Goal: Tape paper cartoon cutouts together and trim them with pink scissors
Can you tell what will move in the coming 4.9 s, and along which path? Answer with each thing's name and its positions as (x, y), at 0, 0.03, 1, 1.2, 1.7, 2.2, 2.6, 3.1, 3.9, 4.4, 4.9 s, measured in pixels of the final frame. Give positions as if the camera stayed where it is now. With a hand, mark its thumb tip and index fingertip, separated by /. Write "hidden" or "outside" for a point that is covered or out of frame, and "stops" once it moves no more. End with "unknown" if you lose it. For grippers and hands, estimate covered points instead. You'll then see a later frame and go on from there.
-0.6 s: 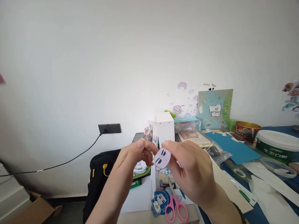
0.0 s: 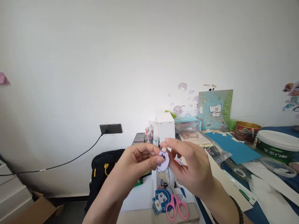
white tape roll: (171, 175) (170, 176) (152, 157) (151, 157) (150, 157) (153, 156) (155, 157) (160, 161) (156, 170) (155, 174) (156, 176)
large pink-handled scissors: (175, 201) (175, 201) (175, 201) (175, 201) (176, 187) (180, 143) (188, 131) (191, 145) (195, 173) (192, 177) (193, 179)
pale cartoon face cutout: (163, 161) (162, 161) (152, 142) (150, 142) (148, 141) (152, 142) (157, 145) (158, 149) (162, 159) (164, 163) (165, 167)
left hand: (168, 161)/(164, 161) (167, 161)/(164, 161) (152, 136)/(152, 141) (150, 137)/(150, 141) (148, 137)/(149, 141) (153, 137)/(151, 142) (156, 141)/(154, 147) (157, 145)/(160, 149) (159, 155)/(163, 159) (159, 160)/(165, 167) (160, 162)/(167, 171)

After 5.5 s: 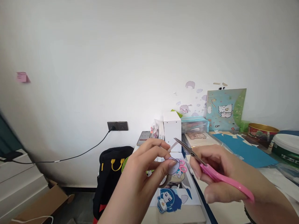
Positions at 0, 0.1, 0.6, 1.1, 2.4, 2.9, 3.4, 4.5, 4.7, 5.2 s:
white tape roll: (165, 176) (162, 173) (150, 159) (158, 156) (173, 157) (178, 140) (179, 139) (193, 134) stops
large pink-handled scissors: (207, 168) (217, 165) (179, 162) (177, 170) stops
pale cartoon face cutout: (173, 166) (171, 162) (162, 154) (167, 154) (183, 152) (173, 146) (170, 146) (173, 169) stops
left hand: (173, 160)/(176, 170) (171, 157)/(172, 167) (160, 151)/(162, 157) (166, 149)/(167, 158) (179, 151)/(181, 153) (161, 145)/(171, 146) (167, 141)/(165, 149) (169, 175)/(168, 176) (168, 182)/(169, 181) (166, 181)/(168, 180)
right hand: (204, 206)/(203, 182) (219, 207)/(207, 177) (174, 169)/(179, 168) (170, 154)/(171, 158) (175, 141)/(178, 135) (175, 143)/(173, 149) (175, 141)/(177, 145) (198, 126)/(198, 124) (199, 127)/(199, 123) (196, 127)/(196, 124)

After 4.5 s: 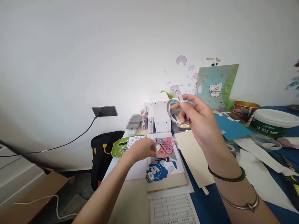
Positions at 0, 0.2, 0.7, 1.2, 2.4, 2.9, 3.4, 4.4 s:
white tape roll: (176, 111) (177, 111) (175, 112) (176, 112) (174, 112) (168, 119) (160, 129) (157, 127)
left hand: (155, 154)/(155, 154) (154, 159)/(156, 158) (153, 159)/(155, 157) (153, 158)/(158, 157) (147, 156)/(145, 150) (144, 123)/(143, 122) (147, 130)/(153, 127) (145, 120)/(145, 126)
right hand: (182, 103)/(182, 100) (182, 103)/(182, 100) (179, 104)/(180, 100) (180, 104)/(180, 100) (180, 104)/(180, 101) (163, 115)/(167, 109) (157, 121)/(159, 116) (159, 115)/(160, 115)

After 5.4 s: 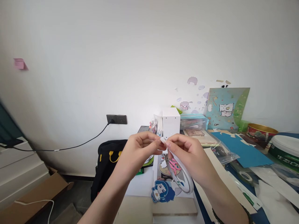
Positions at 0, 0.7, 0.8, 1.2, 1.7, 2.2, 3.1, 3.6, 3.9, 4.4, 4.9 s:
white tape roll: (180, 171) (181, 172) (181, 172) (180, 171) (180, 170) (184, 171) (184, 176) (187, 179) (188, 180) hidden hidden
left hand: (165, 139)/(163, 145) (166, 143)/(164, 148) (166, 143)/(164, 148) (167, 144)/(165, 149) (165, 140)/(165, 147) (165, 141)/(164, 149) (165, 141)/(163, 149) (163, 137)/(162, 145) (166, 142)/(166, 146) (154, 131)/(164, 145) (164, 144)/(163, 154)
right hand: (166, 142)/(164, 151) (166, 141)/(165, 151) (167, 141)/(165, 151) (166, 140)/(166, 151) (165, 143)/(165, 151) (165, 143)/(165, 153) (166, 142)/(165, 152) (168, 146)/(170, 152) (170, 145)/(171, 152) (178, 140)/(175, 144) (173, 144)/(167, 148)

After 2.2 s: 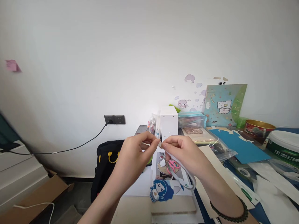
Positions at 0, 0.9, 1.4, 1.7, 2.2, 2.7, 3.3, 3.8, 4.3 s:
white tape roll: (180, 170) (181, 175) (184, 178) (185, 180) hidden hidden (161, 157) (159, 140) (151, 139)
tiny paper cutout piece: (160, 144) (160, 141) (159, 142) (162, 143) (161, 139) (159, 144) (161, 135) (154, 130) (151, 128)
left hand: (161, 140)/(160, 149) (161, 140)/(159, 148) (159, 136)/(159, 144) (162, 141)/(162, 145) (149, 130)/(159, 144) (159, 144)/(159, 153) (160, 134)/(160, 143) (153, 128)/(151, 137) (152, 129)/(154, 135)
right hand: (162, 142)/(161, 152) (162, 141)/(162, 151) (165, 145)/(167, 151) (166, 145)/(168, 151) (174, 139)/(171, 143) (169, 143)/(163, 147) (161, 141)/(164, 130) (175, 152)/(175, 154) (168, 164)/(169, 158)

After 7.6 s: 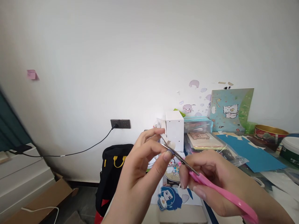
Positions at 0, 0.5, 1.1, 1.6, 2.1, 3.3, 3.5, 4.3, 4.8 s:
white tape roll: (166, 150) (166, 150) (167, 151) (169, 150) (168, 151) (204, 124) (208, 122) (202, 128) (198, 130)
large pink-handled scissors: (203, 179) (202, 178) (202, 178) (204, 175) (218, 169) (233, 132) (240, 131) (233, 137) (226, 137)
tiny paper cutout piece: (171, 152) (171, 153) (171, 153) (173, 156) (180, 160) (188, 154) (192, 156) (178, 170) (173, 168)
left hand: (169, 150)/(171, 167) (168, 150)/(170, 167) (170, 151)/(170, 169) (172, 157)/(174, 169) (178, 158)/(178, 170) (176, 155)/(192, 158) (181, 159)/(194, 159) (176, 171)/(177, 176) (170, 168)/(172, 172)
right hand: (193, 198)/(187, 194) (195, 200)/(188, 194) (198, 198)/(188, 196) (194, 203)/(188, 188) (217, 202)/(190, 173) (209, 133)/(217, 144) (212, 132)/(220, 140) (205, 137)/(213, 144) (201, 140)/(209, 145)

